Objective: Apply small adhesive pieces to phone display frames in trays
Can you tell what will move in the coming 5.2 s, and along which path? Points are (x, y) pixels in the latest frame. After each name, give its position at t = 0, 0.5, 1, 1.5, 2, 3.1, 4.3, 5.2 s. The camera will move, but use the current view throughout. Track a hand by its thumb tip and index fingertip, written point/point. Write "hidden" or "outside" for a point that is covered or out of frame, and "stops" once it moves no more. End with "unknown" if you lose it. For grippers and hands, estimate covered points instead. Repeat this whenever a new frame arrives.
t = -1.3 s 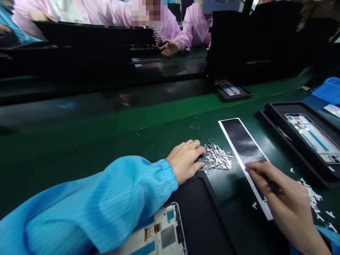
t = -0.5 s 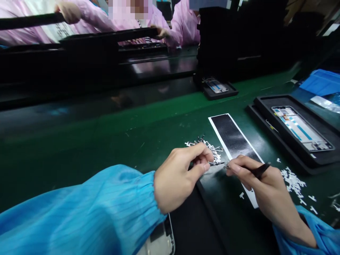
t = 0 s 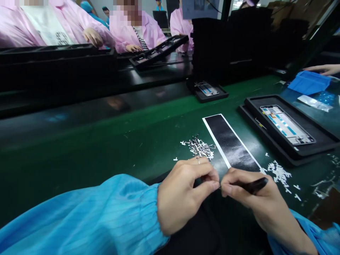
black tweezers: (252, 186) (275, 200) (298, 209) (310, 174) (305, 188) (271, 196) (287, 185) (291, 186)
small thin strip part: (219, 186) (233, 200) (257, 223) (237, 192) (230, 190) (239, 175) hidden hidden
left hand: (218, 179)/(218, 194) (231, 193)/(230, 213) (261, 222)/(255, 232) (239, 194)/(234, 199) (229, 189)/(229, 197) (248, 181)/(237, 181) (244, 205)/(240, 204) (244, 203)/(242, 207)
right hand: (225, 185)/(228, 203) (237, 196)/(236, 212) (256, 214)/(257, 228) (293, 169)/(292, 174) (287, 190)/(279, 188) (248, 200)/(247, 207) (265, 181)/(263, 181) (272, 183)/(269, 181)

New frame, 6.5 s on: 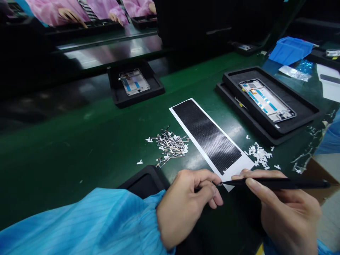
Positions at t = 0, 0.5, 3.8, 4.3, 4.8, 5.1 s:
small thin strip part: (218, 184) (219, 187) (76, 251) (81, 244) (85, 238) (98, 230)
left hand: (213, 188)/(225, 189) (220, 189)/(224, 195) (68, 239)/outside (55, 244)/(81, 254) outside/(91, 241) (48, 243)/(91, 235)

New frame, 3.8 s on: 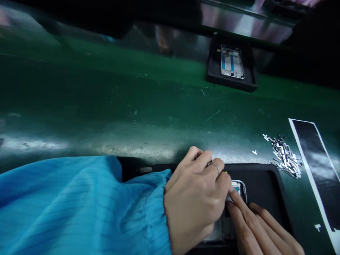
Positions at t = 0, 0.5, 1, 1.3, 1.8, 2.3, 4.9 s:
black tray with phone frame: (232, 64) (232, 64) (232, 64) (232, 64) (232, 64) (232, 64) (191, 67)
small thin strip part: (228, 196) (229, 193) (230, 190) (223, 185) hidden hidden hidden
left hand: (219, 180)/(218, 197) (225, 181)/(220, 198) (229, 196)/(223, 192) (218, 176)/(217, 185) (215, 173)/(212, 188) (206, 173)/(204, 186) (168, 59)/(163, 55)

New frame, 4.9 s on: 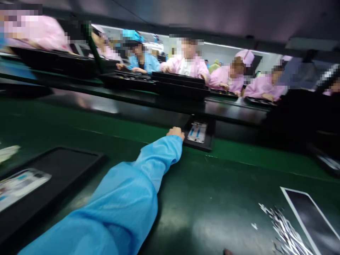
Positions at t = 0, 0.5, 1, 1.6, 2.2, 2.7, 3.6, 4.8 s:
black tray with phone frame: (198, 132) (210, 159) (249, 246) stops

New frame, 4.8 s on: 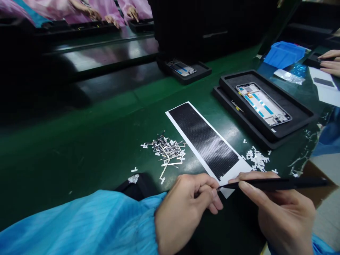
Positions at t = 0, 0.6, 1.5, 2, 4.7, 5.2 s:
black tweezers: (273, 184) (271, 184) (261, 209) (270, 239) hidden hidden
small thin strip part: (218, 188) (218, 190) (209, 171) (224, 210) outside outside
left hand: (214, 190)/(224, 199) (214, 190)/(222, 197) (215, 170)/(214, 177) (216, 207)/(226, 227) outside outside
right hand: (241, 182)/(242, 178) (237, 185)/(238, 180) (228, 197)/(227, 198) (229, 214)/(225, 232) unknown

